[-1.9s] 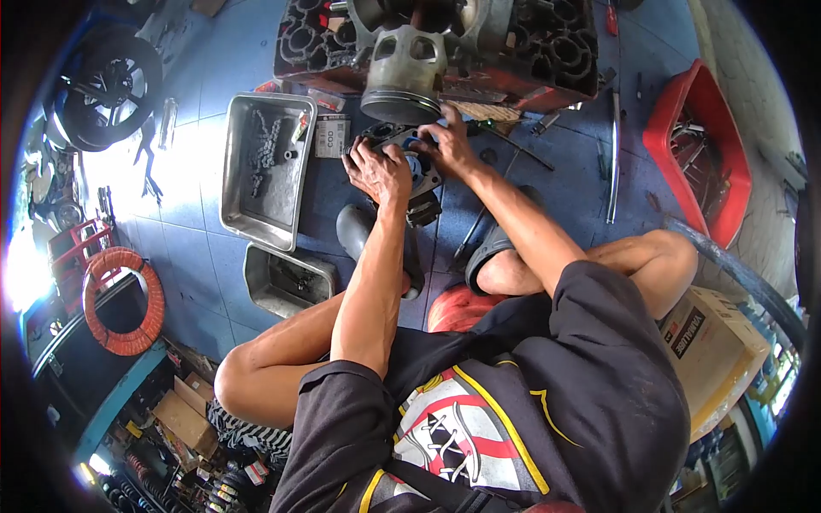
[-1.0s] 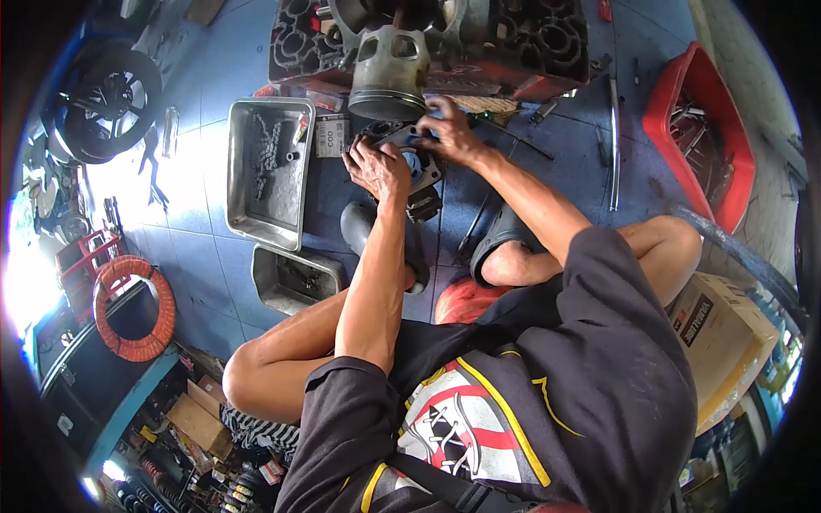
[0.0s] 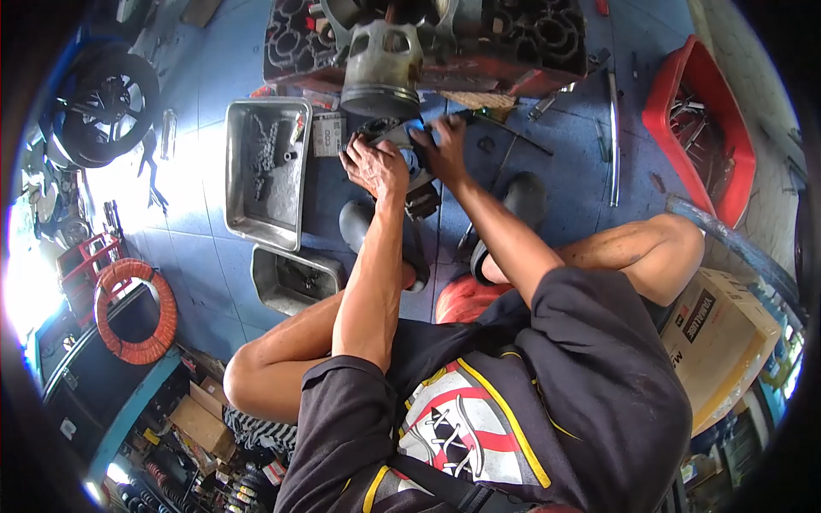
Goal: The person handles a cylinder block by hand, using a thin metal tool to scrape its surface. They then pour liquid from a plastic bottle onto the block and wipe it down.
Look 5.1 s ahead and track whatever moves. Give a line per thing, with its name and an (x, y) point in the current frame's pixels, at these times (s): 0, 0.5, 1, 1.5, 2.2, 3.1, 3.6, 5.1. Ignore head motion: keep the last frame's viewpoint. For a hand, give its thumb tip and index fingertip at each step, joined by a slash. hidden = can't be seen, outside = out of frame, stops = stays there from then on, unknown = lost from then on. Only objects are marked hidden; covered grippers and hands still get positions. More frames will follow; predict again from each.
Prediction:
blue-handled scraper: (413, 127) (433, 152) (436, 141) (413, 113) (418, 116) (502, 161) hidden (484, 165)
left hand: (380, 144)/(360, 135) (379, 143)/(358, 132) (381, 147)/(361, 138) (380, 145)/(358, 136) (384, 143)/(357, 135) (296, 185)/(279, 187) (154, 231)/(131, 219) (254, 185)/(239, 162)
right hand: (413, 135)/(426, 125) (427, 144)/(440, 135) (418, 146)/(430, 136) (403, 131)/(417, 122) (403, 123)/(414, 118) (498, 161)/(506, 151) (498, 185)/(502, 170) (646, 211)/(661, 201)

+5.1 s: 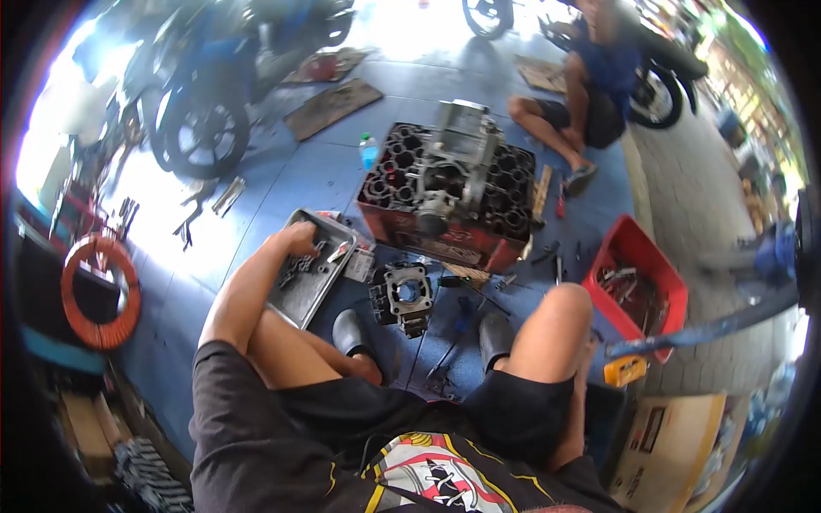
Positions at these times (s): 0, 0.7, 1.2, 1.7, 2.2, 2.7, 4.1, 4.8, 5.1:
small deep grey tub: (282, 355) (282, 355) (282, 355) (282, 355) (282, 355) (282, 355) (286, 365) (333, 375) (357, 370)
clear plastic bottle with yellow cap: hidden hidden hidden hidden hidden hidden (667, 257) (593, 219) (425, 251)
left hand: (316, 257)/(311, 239) (338, 245)/(338, 225) (376, 222)/(374, 206) (317, 231)/(303, 203) (260, 264)/(247, 247) (266, 295)/(255, 278) (338, 356)/(323, 353) (401, 360)/(382, 350) (420, 364)/(414, 345)
right hand: (574, 329)/(587, 324) (538, 280)/(545, 264) (479, 271)/(484, 258) (645, 260)/(649, 262) (659, 304)/(670, 316) (640, 320)/(651, 334) (645, 249)/(663, 254) (547, 254)/(550, 203) (421, 297)/(415, 253)

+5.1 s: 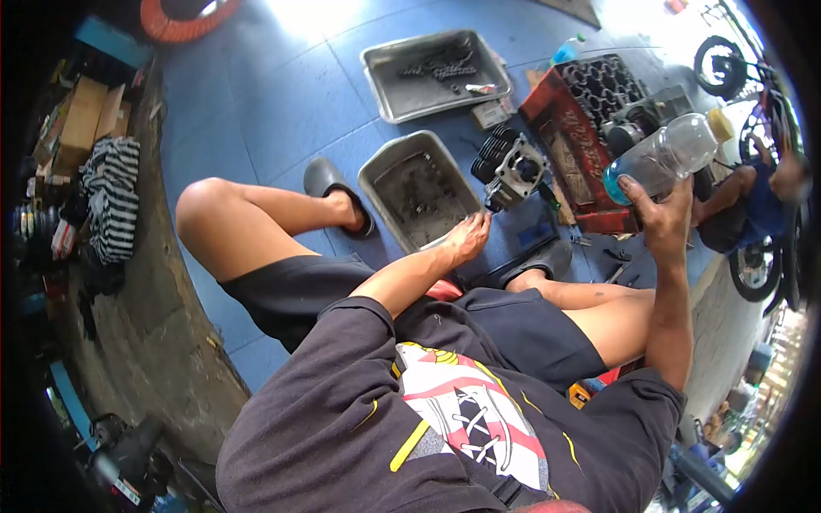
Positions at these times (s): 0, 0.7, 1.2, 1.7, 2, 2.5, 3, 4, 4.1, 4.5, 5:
finned metal cylinder block: (512, 168) (512, 168) (518, 166) (514, 173) (518, 170) (458, 129) (428, 152) (429, 151) (428, 148) (430, 154) (431, 156)
small deep grey tub: (421, 192) (425, 158) stops
clear plastic bottle with yellow cap: (666, 156) (631, 155) (644, 175) (649, 187) (649, 187) (635, 172) (527, 172) (480, 144) (476, 142) (474, 114) (467, 87)
left hand: (478, 235)/(487, 216) (491, 193)/(490, 171) (523, 169)/(491, 142) (517, 164)/(490, 138) (524, 164)/(497, 135) (451, 123)/(438, 119) (424, 151)/(386, 143) (430, 153)/(383, 142) (430, 153)/(383, 143) (428, 149)/(392, 149) (464, 133)/(447, 107)
right hand: (627, 181)/(650, 148) (610, 188)/(637, 153) (626, 209)/(651, 171) (634, 221)/(658, 186) (639, 223)/(663, 190) (629, 215)/(655, 178) (546, 207)/(552, 162) (496, 156)/(496, 140) (490, 174)/(492, 140) (453, 126)/(478, 94) (447, 82)/(485, 64)

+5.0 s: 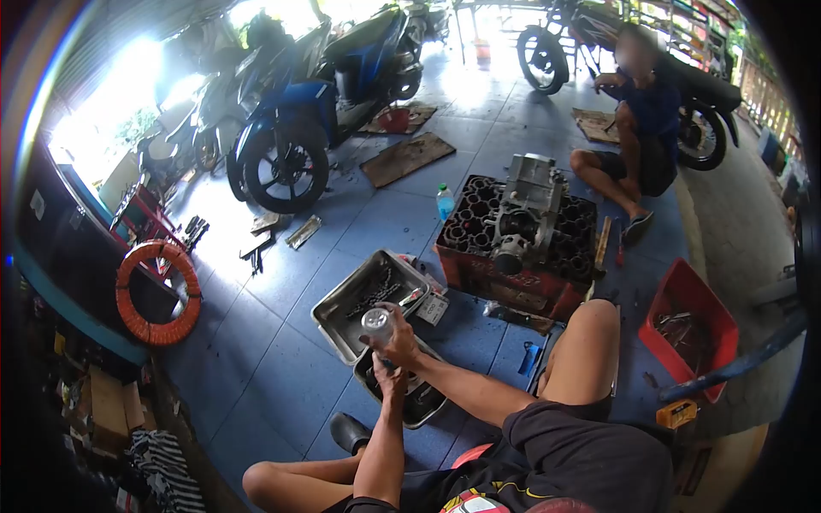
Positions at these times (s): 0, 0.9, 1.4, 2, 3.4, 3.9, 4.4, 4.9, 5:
clear plastic bottle with yellow cap: (380, 331) (391, 315) (415, 305) (497, 350) (499, 343) (509, 324) (493, 315) (470, 316) (466, 315)
black-handled metal pick tool: hidden hidden hidden hidden (684, 305) (676, 232) (591, 256) (525, 296) (522, 297)
left hand: (407, 352)/(386, 341) (405, 353)/(381, 342) (378, 329)/(378, 324) (494, 351)/(487, 339) (505, 352)/(498, 336) (524, 329)/(509, 316) (513, 318)/(494, 300) (491, 323)/(470, 299) (489, 324)/(469, 300)
right hand: (364, 338)/(379, 305) (390, 298)/(392, 297) (432, 284)/(460, 264) (650, 323)/(653, 306) (671, 292)/(679, 295) (693, 227)/(698, 201) (604, 237)/(609, 228) (529, 280)/(536, 274) (525, 280)/(534, 275)

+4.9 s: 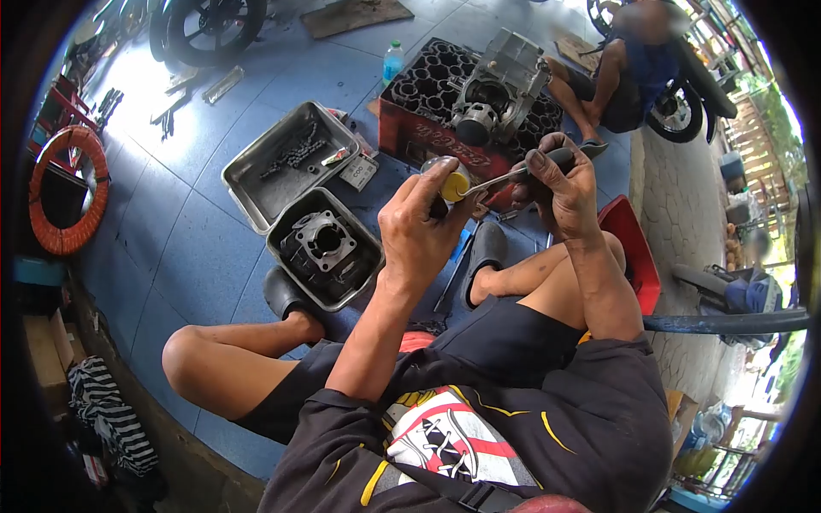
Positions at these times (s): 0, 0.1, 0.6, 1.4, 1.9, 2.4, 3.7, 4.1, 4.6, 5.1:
clear plastic bottle with yellow cap: (445, 181) (440, 180) (436, 179) (429, 210) (435, 224) (424, 226) stops
black-handled metal pick tool: (523, 172) (519, 172) (485, 185) (462, 216) (457, 229) (438, 227) (438, 227) (442, 232) (442, 232) (606, 211)
left hand: (470, 196)/(451, 159) (467, 196)/(449, 160) (444, 197)/(429, 168) (439, 216)/(429, 203) (445, 225)/(437, 219) (427, 223)/(426, 214) (429, 228)/(423, 214) (427, 229)/(427, 217) (423, 226)/(419, 217) (424, 212)/(409, 208)
right hand: (537, 154)/(540, 151) (532, 153)/(537, 151) (495, 179)/(499, 187) (456, 226)/(448, 207) (461, 248)/(449, 215) (437, 233)/(427, 217) (441, 230)/(423, 215) (442, 237)/(425, 220) (435, 233)/(426, 214) (612, 226)/(613, 227)

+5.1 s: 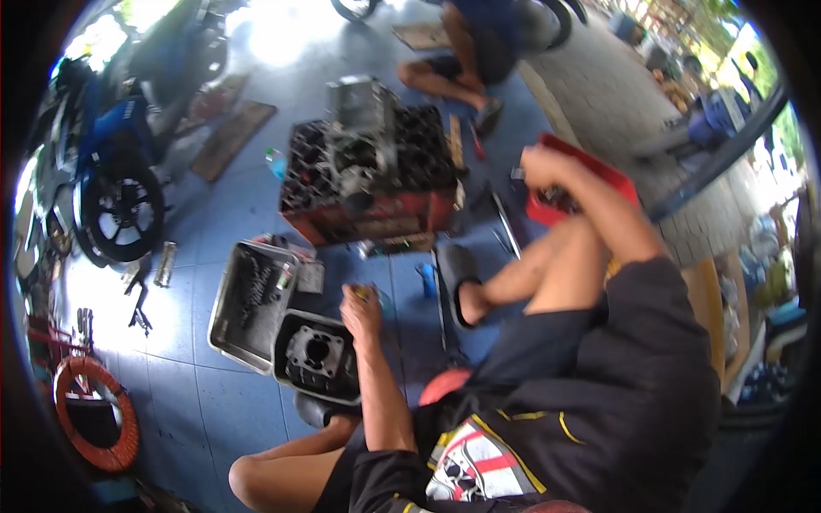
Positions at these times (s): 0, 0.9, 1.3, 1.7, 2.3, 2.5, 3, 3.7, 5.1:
clear plastic bottle with yellow cap: (373, 300) (352, 299) (313, 316) (294, 328) (292, 319) (289, 323) (286, 323) (290, 315) (308, 310)
left hand: (369, 286)/(356, 290) (308, 307)/(318, 302) (303, 355)/(294, 350) (318, 340)/(301, 326) (312, 337)/(311, 338) (295, 332)/(296, 328) (308, 364)/(291, 362) (318, 349)/(289, 341) (329, 341)/(324, 337)
right hand: (533, 183)/(536, 182) (388, 315)/(354, 273) (306, 305)/(307, 276) (292, 325)/(282, 297) (284, 311)/(282, 282) (283, 315)/(280, 284) (280, 311)/(277, 285) (283, 303)/(283, 277) (300, 292)/(302, 273)

